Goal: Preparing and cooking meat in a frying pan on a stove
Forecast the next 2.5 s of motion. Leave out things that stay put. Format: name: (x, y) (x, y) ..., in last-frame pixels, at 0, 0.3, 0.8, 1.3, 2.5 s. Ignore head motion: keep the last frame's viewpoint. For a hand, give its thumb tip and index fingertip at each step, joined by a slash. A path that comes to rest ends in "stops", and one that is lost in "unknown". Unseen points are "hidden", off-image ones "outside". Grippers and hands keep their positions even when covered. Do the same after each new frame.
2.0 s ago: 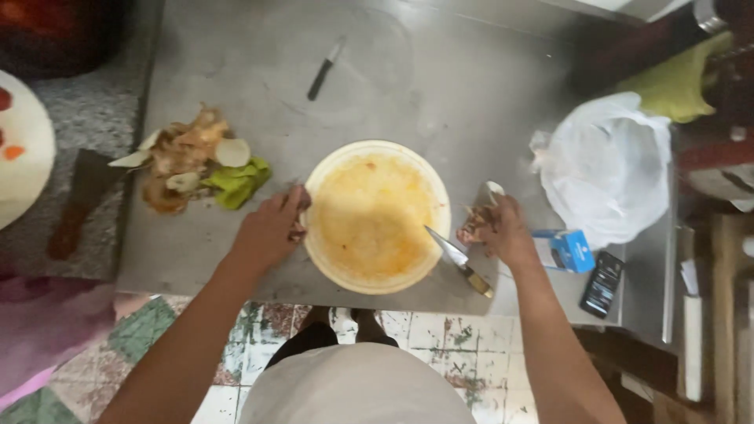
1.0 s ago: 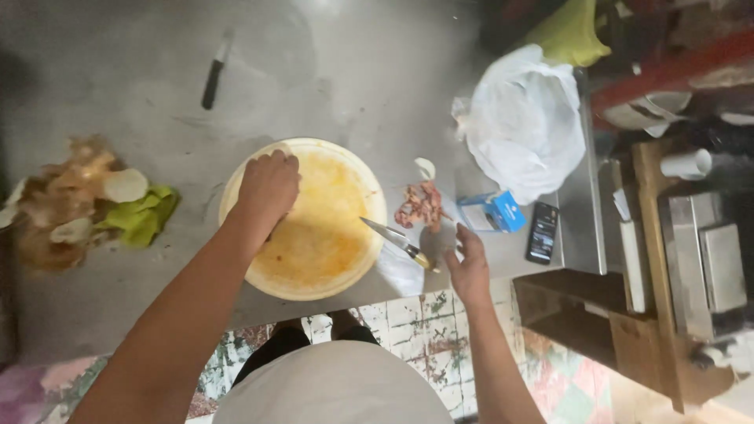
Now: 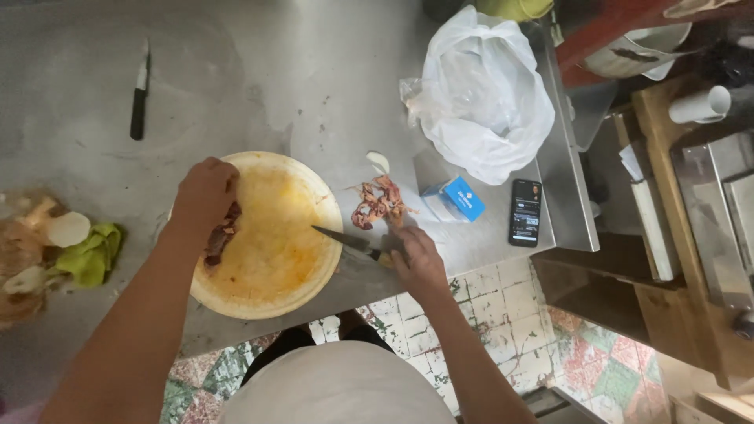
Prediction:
large knife with wooden handle: (357, 246) (360, 244) (363, 238) (410, 248) (431, 240)
left hand: (229, 183)/(233, 178) (232, 182)/(232, 182) (245, 184)/(244, 177) (244, 185)/(239, 181) (377, 193)/(381, 181)
right hand: (391, 251)/(394, 230) (398, 244)/(398, 222) (386, 265)/(382, 245) (428, 282)/(428, 263) (449, 279)/(449, 264)

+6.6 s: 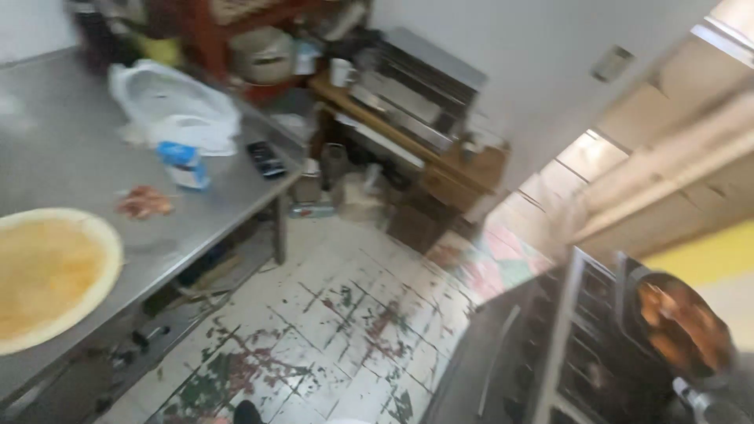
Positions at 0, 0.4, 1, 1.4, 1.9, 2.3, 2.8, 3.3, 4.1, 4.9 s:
large knife with wooden handle: hidden (320, 304) (249, 195) (241, 190) stops
pile of meat trimmings: (145, 203) (145, 203) (151, 208) (167, 212) (46, 270) (65, 310) (33, 333) (42, 304) (98, 204) hidden
small clear plastic bag: (135, 135) (135, 135) (135, 135) (135, 135) (135, 135) (135, 135) (135, 135) (134, 48) (59, 195) outside

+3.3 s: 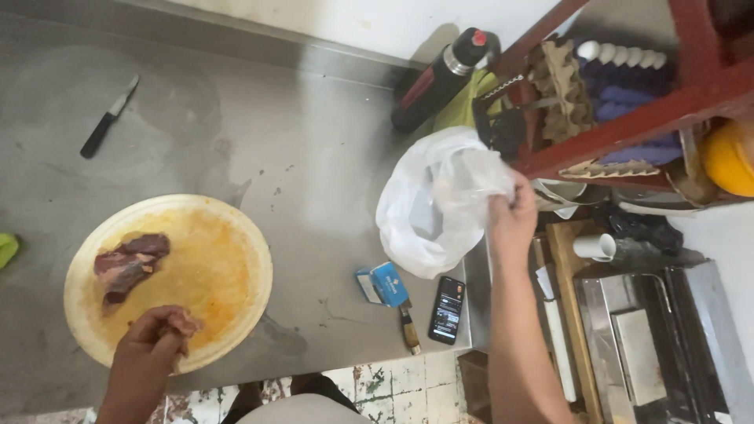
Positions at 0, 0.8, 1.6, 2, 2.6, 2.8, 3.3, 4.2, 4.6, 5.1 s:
pile of meat trimmings: (180, 323) (296, 273) hidden hidden hidden hidden hidden hidden hidden hidden
small clear plastic bag: (474, 179) (281, 267) (176, 307) (114, 400) (119, 398) (118, 396) (99, 408) (44, 400) outside outside
left hand: (177, 339)/(184, 321) (280, 315)/(265, 264) (185, 320)/(183, 285) (117, 401)/(118, 380) (130, 397)/(129, 375) (129, 393)/(129, 375) (104, 408)/(107, 387) (49, 383)/(59, 364) outside outside
right hand: (497, 201)/(499, 175) (286, 276)/(287, 272) (202, 317)/(215, 285) (243, 340)/(258, 324) (243, 352)/(250, 346) (243, 354)/(241, 344) (222, 362)/(225, 347) (116, 384)/(95, 355) (272, 351)/(271, 323) (246, 353)/(239, 333)

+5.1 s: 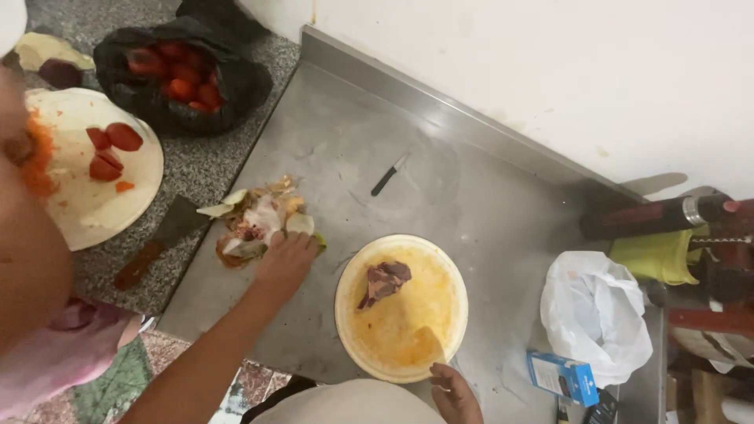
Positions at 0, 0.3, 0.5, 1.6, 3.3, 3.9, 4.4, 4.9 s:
crumpled lime-green cloth: (318, 243) (286, 229) (266, 232) (297, 261) (752, 423) hidden hidden hidden
white plastic shopping bag: (595, 316) (595, 316) (595, 316) (595, 316) (595, 316) (595, 316) (590, 319) (686, 340)
left hand: (299, 256)/(307, 247) (277, 245)/(285, 227) (255, 240)/(265, 222) (291, 251)/(289, 258) unknown
right hand: (436, 390)/(434, 370) (434, 371)/(432, 352) (414, 344)/(412, 318) (422, 385)/(427, 359) outside/(750, 405) outside (634, 301)/(625, 285) outside/(749, 292)

